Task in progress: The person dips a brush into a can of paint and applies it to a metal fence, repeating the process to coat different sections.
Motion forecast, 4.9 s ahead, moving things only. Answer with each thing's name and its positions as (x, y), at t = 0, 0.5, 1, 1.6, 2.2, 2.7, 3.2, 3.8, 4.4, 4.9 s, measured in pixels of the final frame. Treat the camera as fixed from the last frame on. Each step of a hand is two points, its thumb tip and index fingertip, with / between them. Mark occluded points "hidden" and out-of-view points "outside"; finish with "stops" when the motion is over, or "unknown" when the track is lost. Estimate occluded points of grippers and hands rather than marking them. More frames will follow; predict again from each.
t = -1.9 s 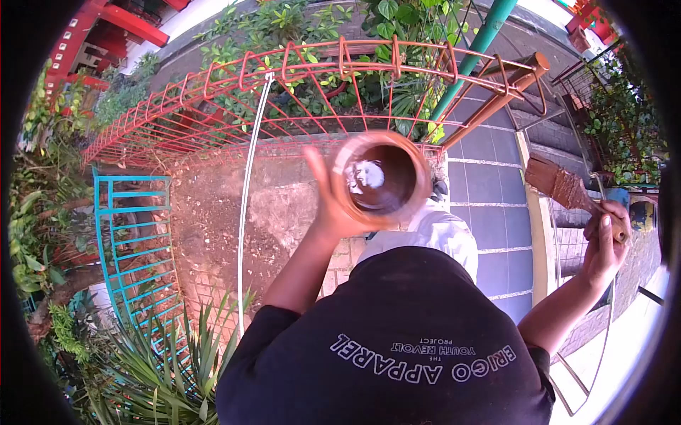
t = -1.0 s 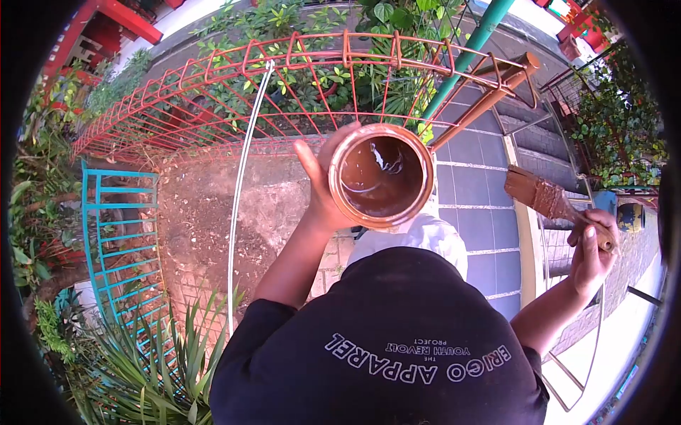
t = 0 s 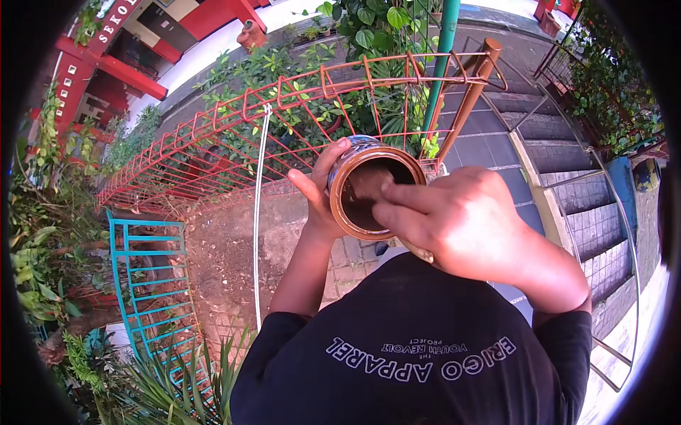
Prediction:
open can of brown paint: hidden hidden hidden hidden hidden hidden hidden (367, 173) (384, 176) (389, 178)
wooden-handled paintbrush: (383, 193) (390, 193) (391, 213) (387, 183) (379, 184) (376, 195) (395, 163) (410, 167) (423, 172) (432, 174)
right hand: (411, 227)/(390, 208) (422, 218)/(405, 200) (408, 219)/(390, 205) (407, 196)/(393, 180) (399, 203)/(382, 186) (411, 212)/(397, 205) (401, 173)/(398, 158) (431, 162)/(434, 156) (446, 160)/(444, 157) (455, 166)/(455, 161)

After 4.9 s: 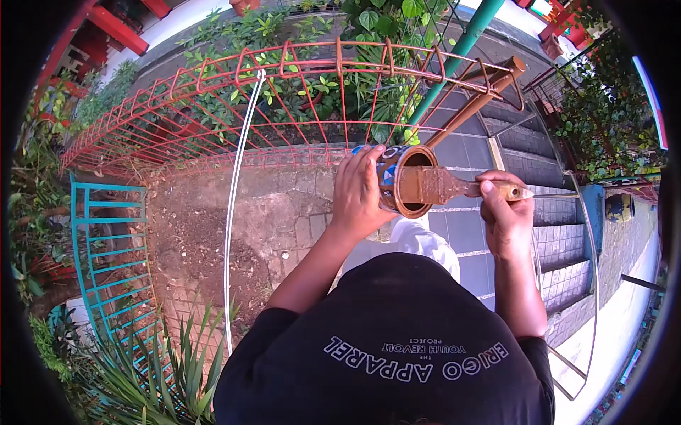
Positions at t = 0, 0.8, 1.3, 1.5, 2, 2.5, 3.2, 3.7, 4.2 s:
open can of brown paint: (404, 181) (390, 173) (377, 162) (375, 162) (363, 167) (369, 191) (384, 223) (413, 210) (494, 179)
wooden-handled paintbrush: (455, 187) (438, 206) (441, 163) (446, 162) (480, 148) (419, 204) (407, 243) (475, 205) (537, 198)
left hand: (410, 206)/(368, 151) (395, 198)/(354, 139) (386, 185)/(334, 141) (379, 177)/(337, 144) (380, 184)/(303, 152) (384, 203)/(308, 178) (392, 232)/(331, 217) (418, 232)/(373, 189) (484, 205)/(487, 152)
right hand: (483, 185)/(480, 179) (475, 239)/(466, 230) (471, 158)/(470, 154) (469, 153)/(470, 153) (521, 141)/(520, 140) (453, 235)/(454, 220) (424, 256)/(403, 251) (502, 207)/(500, 199) (551, 208)/(553, 201)

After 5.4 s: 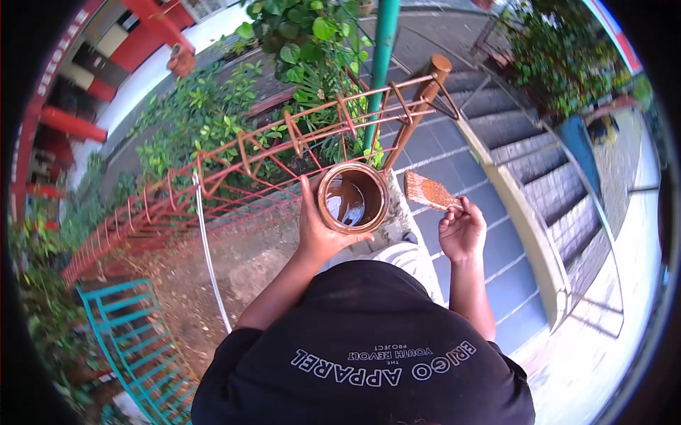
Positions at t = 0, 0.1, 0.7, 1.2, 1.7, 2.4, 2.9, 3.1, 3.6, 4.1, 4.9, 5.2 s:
open can of brown paint: (352, 198) (351, 206) (370, 232) (322, 248) (280, 265) (308, 255) (307, 257) (296, 260) (302, 255) (295, 262) stops
wooden-handled paintbrush: (437, 195) (434, 200) (438, 198) (404, 162) (406, 165) (405, 168) (380, 174) (375, 176) (383, 172) (359, 179) (359, 177) (398, 170)
left hand: (374, 242)/(304, 176) (367, 253)/(315, 179) (392, 271)/(387, 212) (338, 276)/(332, 231) (245, 243)/(272, 240) (269, 234)/(307, 230) (271, 234)/(306, 231) (266, 249)/(291, 238) (287, 264)/(291, 237) (279, 270)/(287, 246) (257, 246)/(290, 241) (271, 260)/(287, 243)
right hand: (467, 199)/(462, 197) (461, 208)/(457, 205) (456, 206)/(452, 202) (408, 165)/(408, 164) (404, 169)/(408, 166) (404, 174)/(406, 171) (380, 180)/(384, 178) (372, 182)/(375, 180) (381, 180)/(385, 177) (358, 187)/(361, 183) (357, 182)/(360, 179) (397, 175)/(400, 173)

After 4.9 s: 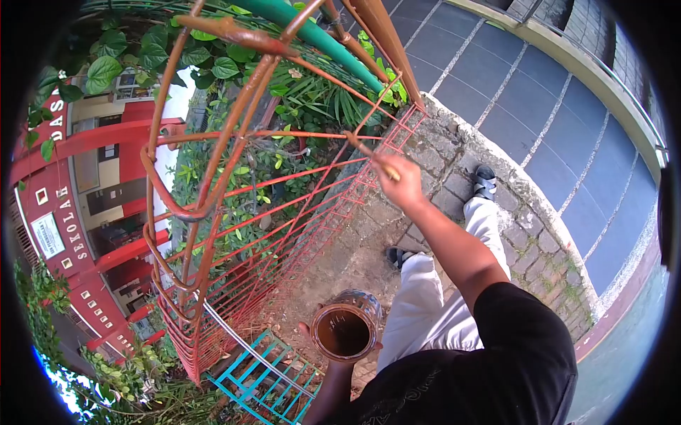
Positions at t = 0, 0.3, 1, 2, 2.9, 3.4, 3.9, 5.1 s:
wooden-handled paintbrush: (372, 155) (421, 107) (393, 104) (404, 102) (391, 90) (400, 65) (409, 73) (399, 94)
left hand: (298, 326)/(332, 299) (312, 347)/(328, 305) (328, 358)/(332, 300) (361, 357)/(332, 292) unknown
right hand: (375, 163)/(376, 156) (424, 115)/(427, 111) (420, 106)/(417, 105) (423, 100)/(422, 99) (410, 84)/(409, 85) (421, 69)/(418, 69) (416, 86)/(417, 76) (415, 88)/(414, 90)

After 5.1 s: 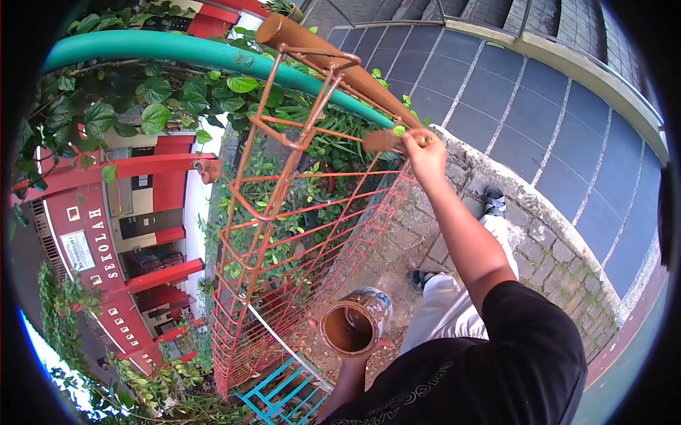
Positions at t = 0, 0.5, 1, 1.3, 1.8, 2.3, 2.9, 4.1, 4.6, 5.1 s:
open can of brown paint: hidden hidden (291, 363) (272, 377) (377, 365) (600, 207) (641, 140) (603, 136) (451, 258) (278, 344)
wooden-handled paintbrush: (392, 140) (448, 151) (557, 234) (488, 247) (366, 276) (535, 142) (571, 86) (511, 72) (580, 111) outside
right hand: (403, 134)/(403, 135) (464, 147)/(464, 146) (582, 255)/(574, 247) (512, 262)/(514, 241) (437, 292)/(417, 276) (599, 174)/(579, 159) (609, 112)/(594, 114) (560, 73)/(543, 74) (603, 121)/(597, 108) unknown

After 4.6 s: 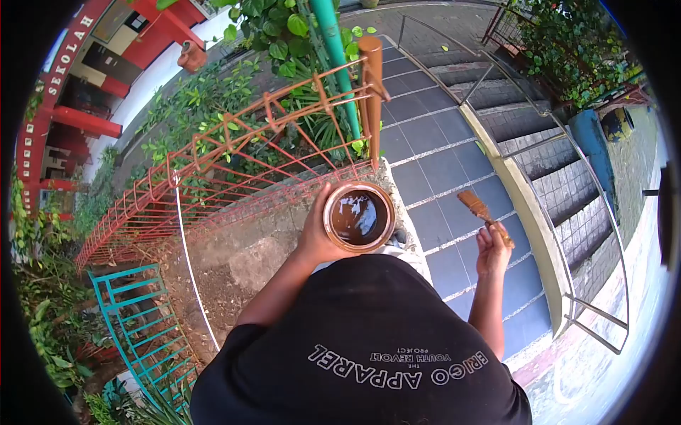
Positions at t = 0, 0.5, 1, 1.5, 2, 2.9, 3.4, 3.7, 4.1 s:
open can of brown paint: (359, 217) (229, 207) (197, 216) (199, 218) (221, 209) (218, 219) (214, 221) (211, 219) (209, 215)
wooden-handled paintbrush: (482, 214) (350, 206) (179, 232) (193, 229) (280, 192) (324, 147) (305, 114) (272, 111) (261, 123)
left hand: (368, 250)/(339, 185) (256, 221)/(186, 198) (227, 219)/(162, 222) (226, 221)/(166, 224) (243, 219)/(196, 200) (242, 240)/(186, 216) (236, 243)/(185, 216) (236, 239)/(181, 217) (232, 235)/(183, 214)
right hand: (493, 228)/(496, 221) (375, 246)/(405, 214) (182, 238)/(177, 227) (196, 234)/(190, 220) (295, 177)/(292, 178) (354, 170)/(346, 153) (324, 117)/(333, 109) (286, 112)/(291, 105) (268, 127)/(274, 114)

